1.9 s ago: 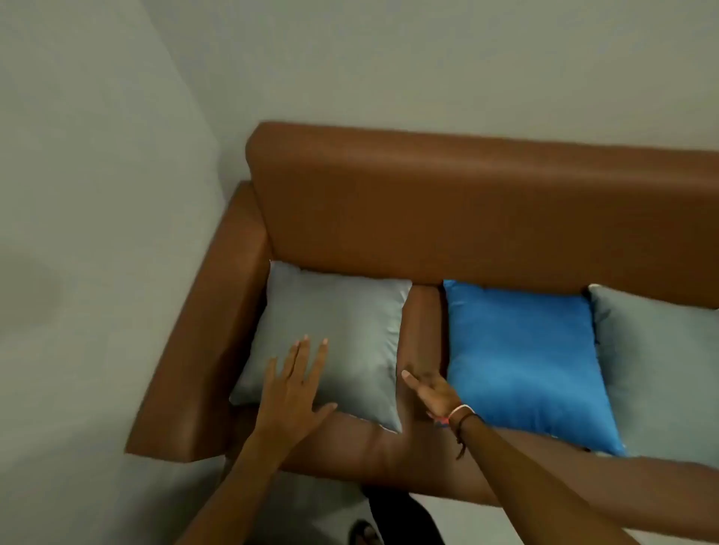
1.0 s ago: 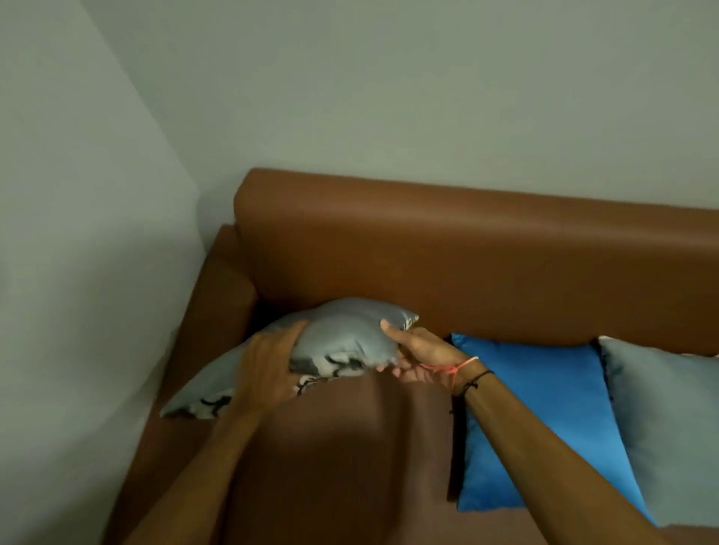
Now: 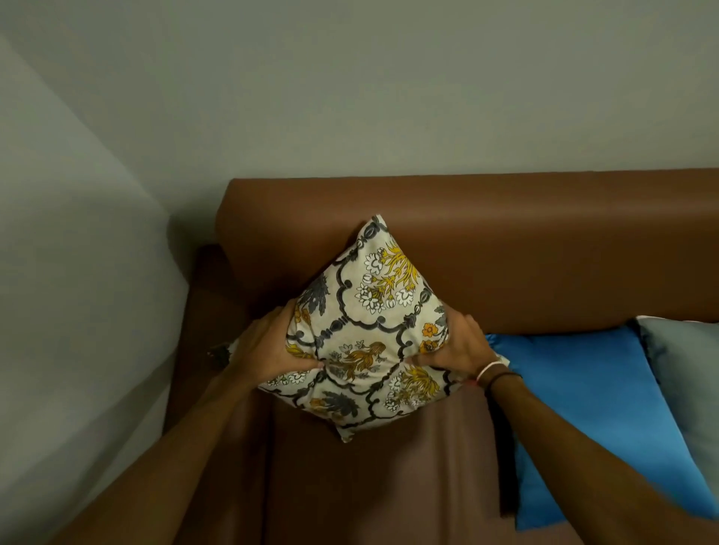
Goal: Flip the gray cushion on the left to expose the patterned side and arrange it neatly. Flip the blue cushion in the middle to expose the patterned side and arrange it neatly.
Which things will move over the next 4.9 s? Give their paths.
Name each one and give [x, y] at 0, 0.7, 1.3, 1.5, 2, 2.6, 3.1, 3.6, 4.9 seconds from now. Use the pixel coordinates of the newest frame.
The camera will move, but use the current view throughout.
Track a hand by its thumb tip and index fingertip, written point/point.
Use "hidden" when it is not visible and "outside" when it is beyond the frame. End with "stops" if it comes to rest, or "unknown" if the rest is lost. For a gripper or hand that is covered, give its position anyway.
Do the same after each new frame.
gray cushion with cream floral side: [357, 343] [361, 330] [317, 318] stops
blue cushion with fan-patterned side: [595, 421] [595, 421] [595, 421] [591, 424] outside [558, 506] [567, 506] [619, 382] [587, 331]
left hand: [327, 369]/[304, 300] [325, 373]/[290, 296] [471, 459]/[439, 441] [582, 468]/[549, 450] outside outside/[502, 518] [550, 532]/[499, 426] [603, 431]/[576, 352] [694, 466]/[679, 420]
right hand: [402, 365]/[421, 308] [415, 368]/[439, 303] [613, 459]/[633, 412] [679, 508]/[684, 454] outside/[667, 457] [661, 535]/[665, 450] [645, 529]/[605, 440] [689, 426]/[692, 345] outside

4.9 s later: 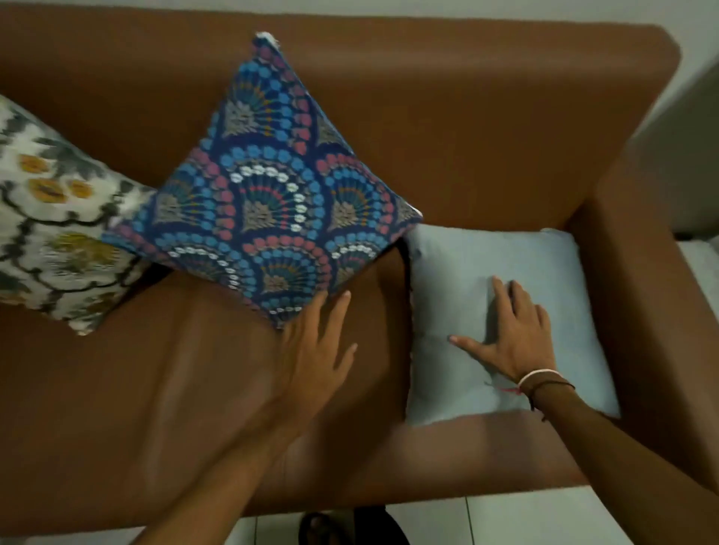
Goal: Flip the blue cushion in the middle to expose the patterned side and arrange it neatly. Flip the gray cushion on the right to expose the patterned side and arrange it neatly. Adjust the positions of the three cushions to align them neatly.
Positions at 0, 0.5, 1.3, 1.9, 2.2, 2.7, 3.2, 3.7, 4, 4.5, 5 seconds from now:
gray cushion with cream floral side: [506, 320] [501, 318] [482, 369] [492, 364] [483, 376] [511, 374] [556, 258] [522, 193] [518, 193] [545, 176] [565, 166]
left hand: [353, 345]/[340, 295] [489, 352]/[451, 330] [423, 439]/[415, 368] [468, 408]/[404, 341] [450, 447]/[394, 383] [473, 409]/[437, 334] [449, 302]/[488, 215] [412, 221]/[469, 162] [414, 253]/[456, 173] [502, 204]/[470, 135] [525, 189]/[496, 118]
right hand: [452, 333]/[498, 280] [583, 366]/[583, 358] [575, 415]/[587, 340] [564, 348]/[511, 261] [573, 394]/[515, 298] [574, 408]/[559, 332] [614, 334]/[648, 264] [582, 256]/[604, 180] [567, 262]/[590, 174] [576, 214]/[599, 153] [589, 181]/[622, 123]

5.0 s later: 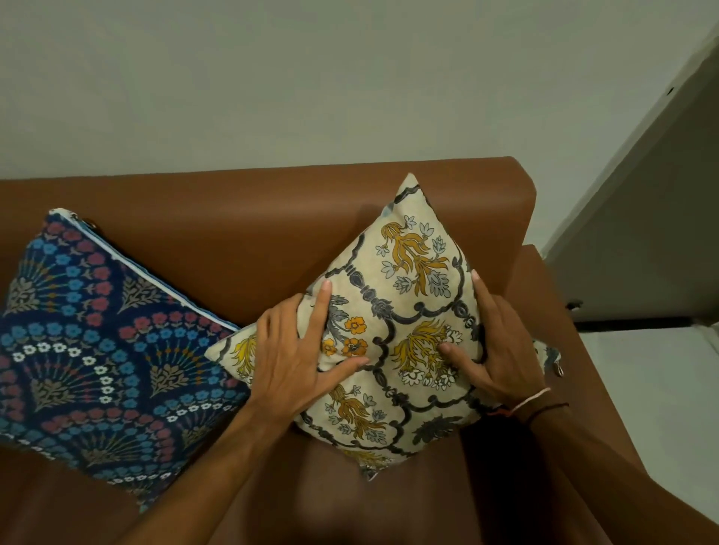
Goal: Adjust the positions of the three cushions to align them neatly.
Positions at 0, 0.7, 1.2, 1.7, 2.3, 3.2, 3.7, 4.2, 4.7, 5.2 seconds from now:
blue cushion with fan-patterned side: [95, 360] [95, 360] [91, 366] [69, 375] [75, 380] [71, 375] [53, 358] [62, 361] [21, 353] [83, 350]
gray cushion with cream floral side: [388, 337] [393, 340] [403, 342] [408, 337] [408, 340] [337, 354] stops
left hand: [365, 351]/[320, 275] [375, 333]/[331, 275] [249, 364]/[228, 311] [177, 416]/[181, 329] [181, 416]/[182, 327] [10, 432]/outside [4, 401]/outside [13, 412]/outside outside outside
right hand: [443, 339]/[477, 269] [437, 319]/[466, 257] [282, 382]/[277, 311] [295, 354]/[302, 291] [287, 359]/[296, 295] [121, 405]/[161, 296] [109, 385]/[150, 288] [119, 387]/[157, 297] outside outside/[7, 328]

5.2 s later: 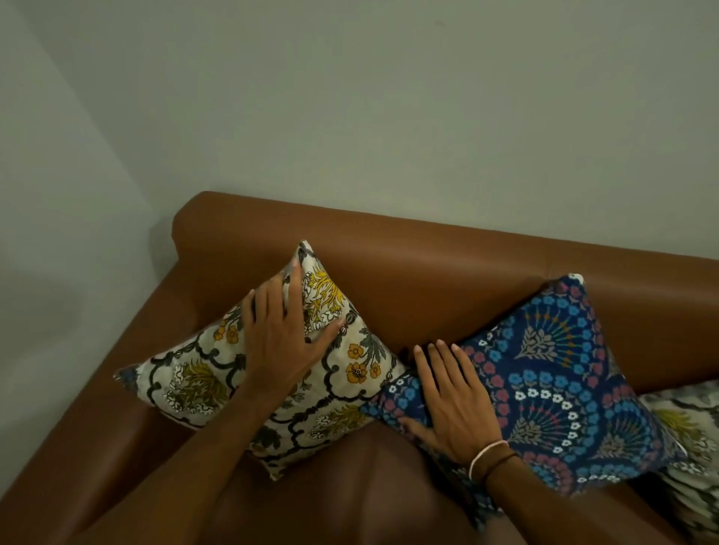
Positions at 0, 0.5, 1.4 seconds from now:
left hand: [340, 317]/[291, 267] [249, 344]/[214, 311] [272, 371]/[231, 328]
right hand: [402, 418]/[428, 355] [335, 371]/[373, 317] [376, 398]/[409, 345]

